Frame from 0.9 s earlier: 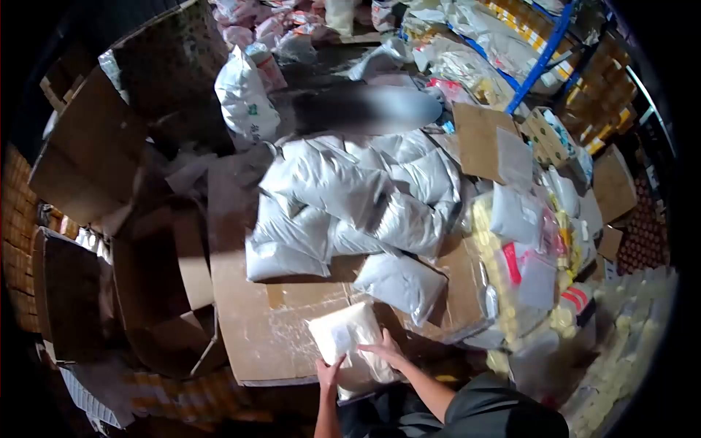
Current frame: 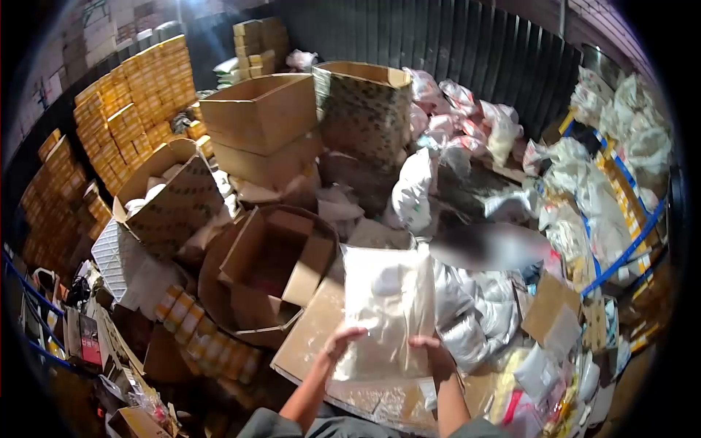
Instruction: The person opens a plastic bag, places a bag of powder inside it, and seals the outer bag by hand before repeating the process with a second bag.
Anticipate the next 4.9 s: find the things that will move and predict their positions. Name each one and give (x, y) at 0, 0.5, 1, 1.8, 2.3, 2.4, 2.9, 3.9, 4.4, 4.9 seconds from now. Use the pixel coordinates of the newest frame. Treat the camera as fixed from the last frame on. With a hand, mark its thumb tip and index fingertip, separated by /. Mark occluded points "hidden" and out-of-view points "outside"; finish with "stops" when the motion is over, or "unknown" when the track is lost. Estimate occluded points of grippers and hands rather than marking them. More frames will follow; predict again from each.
cream-white powder bag in clear plastic: (387, 313) (273, 146) hidden hidden hidden hidden hidden hidden hidden hidden
left hand: (350, 333)/(363, 330) (243, 151)/(256, 148) (254, 328)/(252, 333) (420, 364)/(425, 355) (468, 403)/(491, 390) (461, 408)/(488, 393) (405, 407)/(423, 412) (353, 425)/(364, 411) (383, 437)/(388, 417) (388, 430)/(416, 422)
right hand: (413, 344)/(407, 334) (306, 158)/(310, 152) (362, 317)/(358, 323) (448, 395)/(447, 394) (471, 421)/(458, 410) (462, 420)/(447, 409) (426, 437)/(428, 415) (356, 436)/(357, 417) (387, 422)/(371, 418) outside

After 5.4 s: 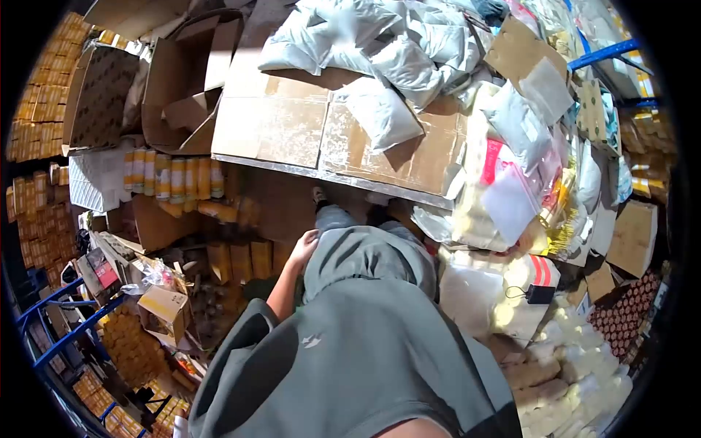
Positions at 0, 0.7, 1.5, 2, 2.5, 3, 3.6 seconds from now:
left hand: (316, 235)/(318, 229) (324, 263)/(328, 254) (327, 262)/(330, 251) (329, 265)/(333, 255) (327, 275)/(336, 256) (333, 266)/(342, 253) (322, 262)/(322, 255)
right hand: (434, 281)/(431, 283) (422, 267)/(417, 269) (430, 258)/(426, 258) (432, 263)/(428, 262) (433, 258)/(429, 257) (427, 262)/(423, 261) (429, 265)/(425, 265)

